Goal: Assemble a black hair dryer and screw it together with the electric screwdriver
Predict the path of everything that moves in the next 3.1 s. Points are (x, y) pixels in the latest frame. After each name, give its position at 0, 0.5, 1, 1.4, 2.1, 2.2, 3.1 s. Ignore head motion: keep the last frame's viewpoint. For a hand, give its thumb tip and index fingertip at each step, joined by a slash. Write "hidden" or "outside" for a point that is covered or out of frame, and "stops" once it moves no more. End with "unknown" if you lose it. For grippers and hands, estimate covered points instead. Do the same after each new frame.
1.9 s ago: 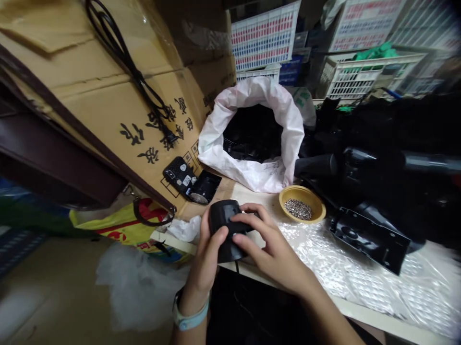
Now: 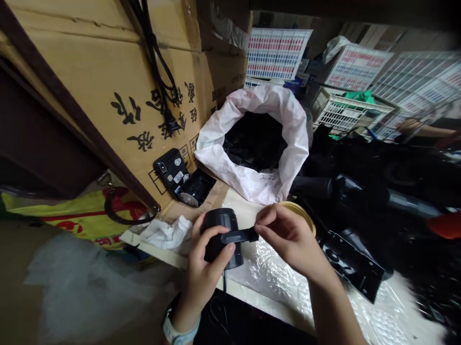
orange electric screwdriver: (447, 225) (447, 225) (447, 225) (447, 225) outside outside (333, 221)
right hand: (256, 225)/(263, 228) (234, 233)/(231, 240) (225, 240)/(225, 240) (222, 242)/(233, 238) outside outside (269, 210)/(285, 200)

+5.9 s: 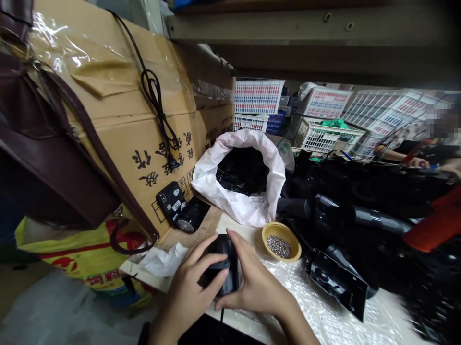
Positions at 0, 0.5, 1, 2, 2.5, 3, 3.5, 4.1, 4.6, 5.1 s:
orange electric screwdriver: (437, 225) (437, 225) (437, 225) (437, 225) (437, 225) (437, 225) (437, 225) (437, 225) (423, 213) (287, 217)
right hand: (218, 304)/(228, 231) (280, 243)/(274, 243) (254, 241)/(256, 243) (228, 266)/(225, 264) (227, 264)/(226, 264) (229, 265)/(227, 265) (227, 268)/(227, 266) (230, 269)/(250, 251) (387, 227)/(409, 216) (260, 222)/(274, 215)

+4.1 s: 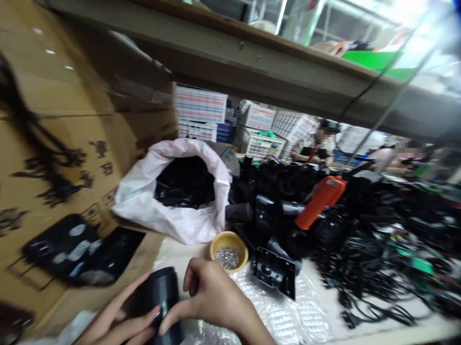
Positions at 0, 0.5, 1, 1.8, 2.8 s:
black hair dryer body with bracket and cord: (160, 307) (159, 314) (157, 322) stops
orange electric screwdriver: (321, 201) (319, 206) (256, 237) (234, 245) (199, 229)
right hand: (166, 325)/(196, 285) (302, 221)/(313, 208) (192, 257)/(211, 241) (175, 258)/(180, 288) (132, 278)/(151, 283)

